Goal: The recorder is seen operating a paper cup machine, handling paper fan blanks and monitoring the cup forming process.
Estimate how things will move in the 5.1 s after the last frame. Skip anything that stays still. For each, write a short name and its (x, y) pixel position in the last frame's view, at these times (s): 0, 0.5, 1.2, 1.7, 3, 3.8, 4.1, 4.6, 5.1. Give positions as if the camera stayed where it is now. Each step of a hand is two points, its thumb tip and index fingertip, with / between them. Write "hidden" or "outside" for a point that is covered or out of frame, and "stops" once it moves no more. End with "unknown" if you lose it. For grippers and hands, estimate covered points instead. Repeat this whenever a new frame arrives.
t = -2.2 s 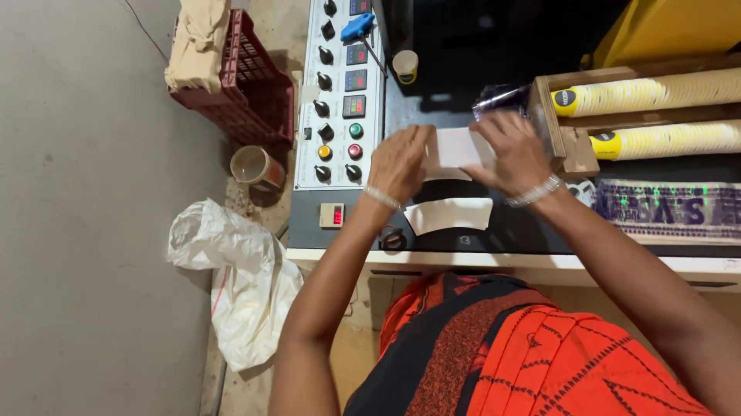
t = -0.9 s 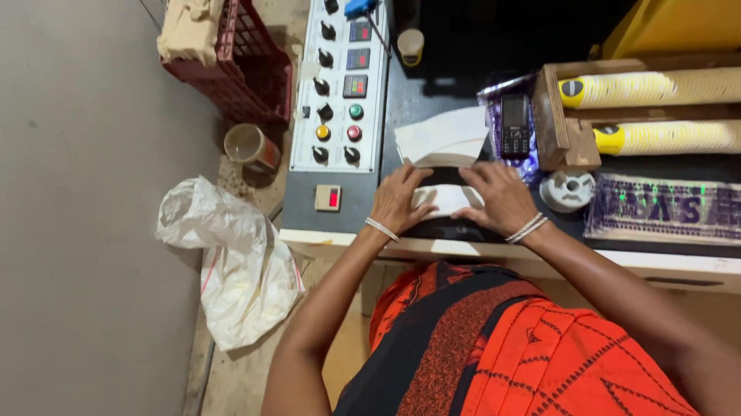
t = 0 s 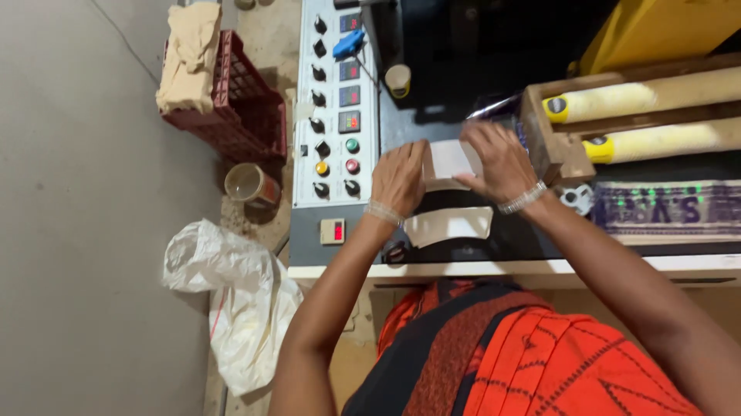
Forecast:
thin bunch of white paper fan blanks: (447, 159) (467, 251) (450, 219) hidden hidden hidden hidden hidden hidden
thin bunch of white paper fan blanks: hidden hidden hidden (451, 161) (482, 232) (472, 256) (439, 204) hidden hidden
left hand: (419, 174)/(425, 145) (448, 266)/(450, 239) (438, 236)/(433, 203) (422, 177)/(432, 147) (456, 245)/(456, 212) (449, 250)/(452, 247) (424, 217)/(424, 201) (409, 150)/(363, 123) (409, 169)/(412, 131)
right hand: (459, 179)/(466, 137) (484, 265)/(481, 229) (467, 234)/(470, 197) (464, 182)/(468, 143) (493, 244)/(494, 200) (493, 251)/(496, 250) (459, 216)/(464, 194) (443, 163)/(448, 119) (443, 167)/(448, 133)

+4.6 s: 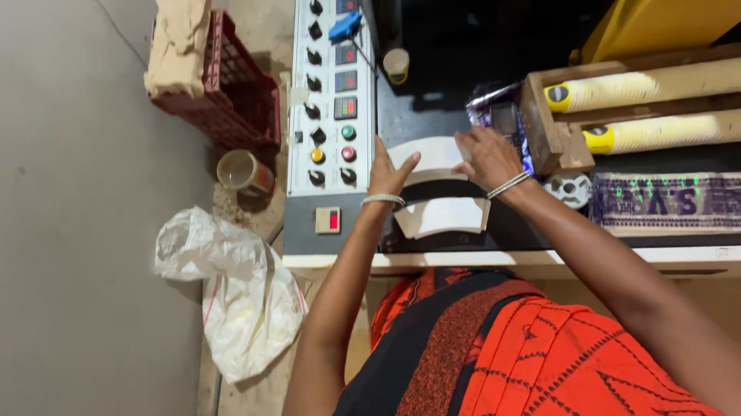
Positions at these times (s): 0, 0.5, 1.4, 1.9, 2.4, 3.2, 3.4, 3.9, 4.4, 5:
thin bunch of white paper fan blanks: (431, 155) (443, 161) (489, 257) (438, 211) hidden hidden hidden hidden hidden hidden
thin bunch of white paper fan blanks: hidden hidden hidden hidden (439, 147) (497, 258) (498, 265) (482, 243) (434, 199) hidden
left hand: (420, 160)/(375, 132) (420, 179)/(424, 142) (467, 261)/(468, 257) (424, 225)/(424, 188) (408, 163)/(422, 136) (473, 268)/(478, 243) (474, 272)/(481, 246) (456, 239)/(461, 240) (423, 221)/(421, 179) (409, 160)/(419, 131)
right hand: (454, 174)/(461, 130) (454, 178)/(460, 144) (508, 263)/(508, 258) (453, 225)/(455, 186) (450, 169)/(454, 132) (511, 275)/(508, 237) (509, 278)/(510, 240) (500, 241)/(507, 237) (452, 218)/(452, 179) (456, 169)/(460, 128)

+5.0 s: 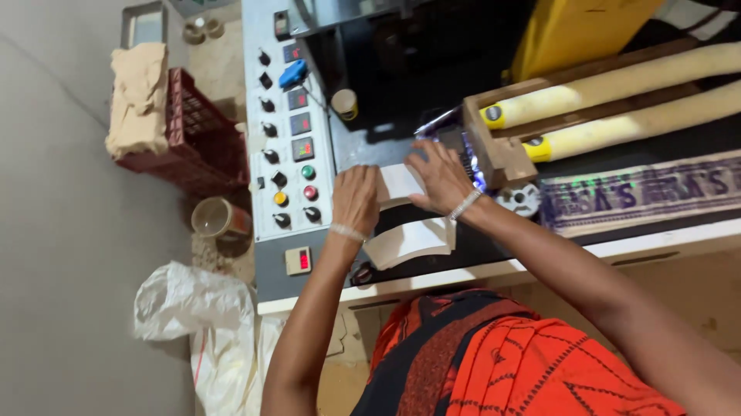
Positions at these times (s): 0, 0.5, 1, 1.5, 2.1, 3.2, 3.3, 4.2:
thick stack of white paper fan blanks: (411, 240) (411, 240) (411, 240) (411, 240) (418, 238) (417, 233) (420, 228) (434, 231)
thin bunch of white paper fan blanks: (397, 181) (469, 266) (475, 274) (411, 236) hidden hidden hidden hidden
left hand: (371, 195)/(376, 167) (451, 288)/(448, 255) (450, 277)/(452, 270) (396, 250)/(390, 232) (409, 266)/(401, 214) (425, 258)/(399, 199) (428, 253)/(401, 199) (433, 265)/(403, 205)
right hand: (417, 198)/(414, 160) (486, 279)/(478, 242) (494, 278)/(490, 262) (432, 244)/(437, 225) (439, 256)/(425, 208) (424, 258)/(406, 206) (426, 253)/(409, 207) (469, 244)/(460, 209)

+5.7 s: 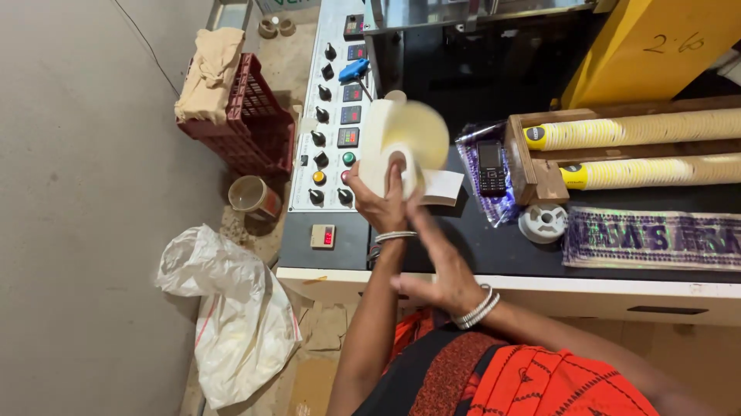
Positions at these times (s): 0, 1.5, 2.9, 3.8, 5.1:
thick stack of white paper fan blanks: (396, 148) (464, 248) (420, 150) (424, 158) (424, 158)
small stack of white paper fan blanks: hidden hidden hidden (433, 189) (483, 305)
left hand: (396, 168)/(361, 162) (437, 278)/(441, 203) (399, 150)/(395, 150) (404, 214)/(403, 171) (463, 314)/(463, 289)
right hand: (399, 278)/(432, 192) (475, 272)/(482, 230) (440, 146)/(447, 139) (455, 211)/(452, 168) (500, 310)/(492, 282)

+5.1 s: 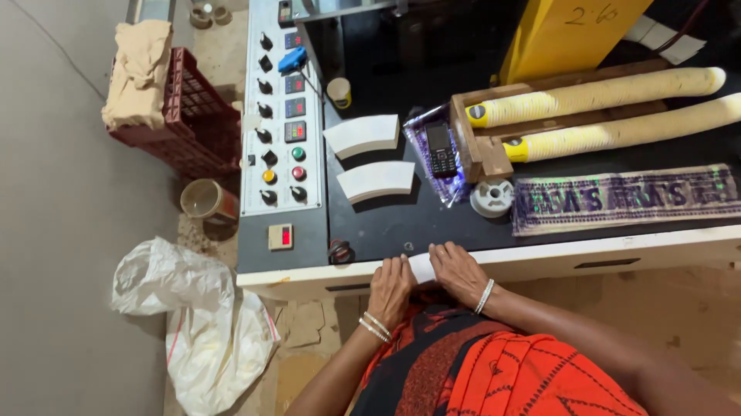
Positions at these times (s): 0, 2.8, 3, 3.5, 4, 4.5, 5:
small stack of white paper fan blanks: (421, 268) (400, 219) stops
thin bunch of white paper fan blanks: hidden hidden hidden hidden (380, 169) (431, 224) (442, 264)
long stack of nested yellow paper cups: hidden outside (720, 106) (588, 163) stops
left hand: (404, 278)/(403, 254) (557, 216)/(549, 211) (570, 238)/(560, 228) (380, 200)/(372, 193) (361, 186)/(363, 146) (402, 248)/(407, 212) (422, 275)/(421, 256)
right hand: (441, 273)/(432, 246) outside (633, 137)/(633, 137) (545, 160)/(530, 154) (394, 187)/(395, 154) (444, 243)/(447, 205) (459, 276)/(454, 242)

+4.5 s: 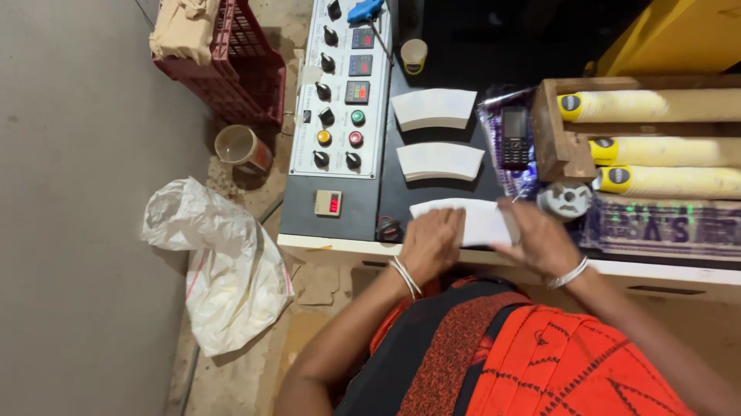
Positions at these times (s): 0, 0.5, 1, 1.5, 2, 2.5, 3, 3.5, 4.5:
thin bunch of white paper fan blanks: (482, 223) (482, 262) (454, 213) hidden hidden hidden hidden hidden hidden
thin bunch of white paper fan blanks: hidden hidden hidden (431, 152) (459, 200) (463, 242) (435, 201) hidden hidden
thin bunch of white paper fan blanks: hidden hidden hidden hidden hidden hidden hidden (422, 159) (477, 258)
left hand: (449, 246)/(459, 209) (460, 272)/(462, 252) (428, 213)/(434, 212) (408, 168)/(416, 137) (427, 217)/(435, 181) (438, 249)/(443, 233) (418, 218)/(418, 189) (399, 183)/(409, 138) (452, 257)/(455, 257)
right hand: (491, 244)/(499, 203) (497, 274)/(496, 240) (472, 226)/(480, 220) (442, 173)/(449, 136) (470, 219)/(477, 180) (486, 241)/(481, 222) (450, 220)/(459, 196) (432, 176)/(439, 147) (494, 272)/(500, 262)

